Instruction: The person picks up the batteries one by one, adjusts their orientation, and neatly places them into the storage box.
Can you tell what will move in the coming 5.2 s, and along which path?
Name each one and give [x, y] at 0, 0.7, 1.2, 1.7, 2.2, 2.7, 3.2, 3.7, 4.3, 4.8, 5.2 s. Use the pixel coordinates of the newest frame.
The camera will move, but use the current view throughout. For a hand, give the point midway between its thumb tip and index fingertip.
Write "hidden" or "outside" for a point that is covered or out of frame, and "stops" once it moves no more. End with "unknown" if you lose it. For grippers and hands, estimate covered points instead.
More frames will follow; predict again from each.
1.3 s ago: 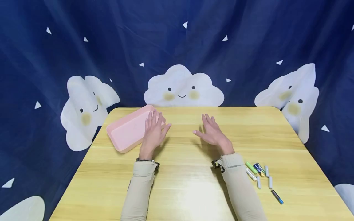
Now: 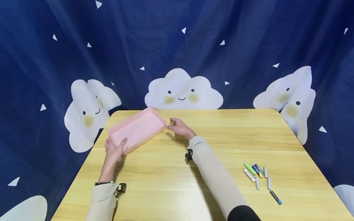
pink rectangular storage tray: [137, 130] [141, 130] [147, 130] [151, 131] [157, 131] [165, 131] [173, 131] [180, 131] [184, 130] [186, 131] [188, 132]
left hand: [114, 139] [126, 140] [131, 141] [134, 141] [140, 140] [146, 138] [153, 137] [159, 136] [163, 135] [166, 136] [169, 136]
right hand: [167, 123] [164, 126] [165, 130] [171, 131] [175, 133] [184, 135] [192, 136] [200, 136] [200, 140] [202, 140] [203, 141]

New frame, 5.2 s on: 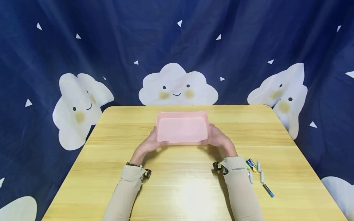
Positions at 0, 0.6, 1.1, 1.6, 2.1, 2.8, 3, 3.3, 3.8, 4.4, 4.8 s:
right hand: [198, 138] [201, 136] [201, 135] [203, 142] [205, 136] [234, 126] [241, 130] [244, 143] [244, 160] [240, 165] [239, 166]

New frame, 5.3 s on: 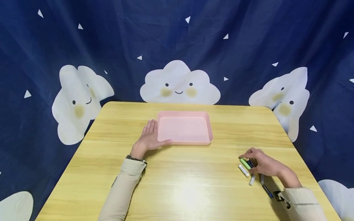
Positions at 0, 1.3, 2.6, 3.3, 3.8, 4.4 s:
light green battery: [245, 164] [235, 145] [210, 130] [193, 124] [182, 122] [172, 122]
right hand: [242, 166] [234, 146] [209, 131] [191, 125] [181, 122] [170, 124]

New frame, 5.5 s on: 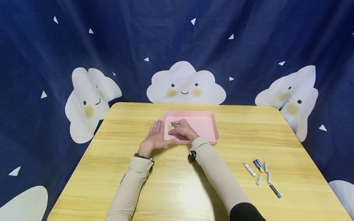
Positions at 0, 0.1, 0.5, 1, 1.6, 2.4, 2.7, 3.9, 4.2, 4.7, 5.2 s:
right hand: [168, 129] [167, 129] [166, 129] [166, 129] [171, 127] [188, 126] [201, 127] [246, 163] [247, 168] stops

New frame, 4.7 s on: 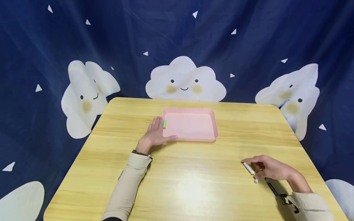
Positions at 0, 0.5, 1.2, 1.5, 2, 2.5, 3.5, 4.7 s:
white labeled battery: [249, 168] [250, 167] [244, 158] [241, 153] [234, 143] [224, 135] [202, 123] [177, 120]
right hand: [247, 170] [247, 169] [242, 159] [239, 153] [234, 144] [223, 135] [201, 124] [176, 121]

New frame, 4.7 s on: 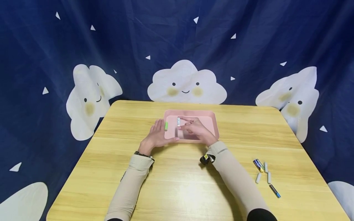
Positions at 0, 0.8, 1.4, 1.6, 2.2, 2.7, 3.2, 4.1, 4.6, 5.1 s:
white labeled battery: [179, 122] [171, 125] stops
right hand: [177, 123] [170, 126] [168, 128] [167, 128] [167, 128] [169, 127] [176, 123] [222, 126] [243, 139] [250, 155]

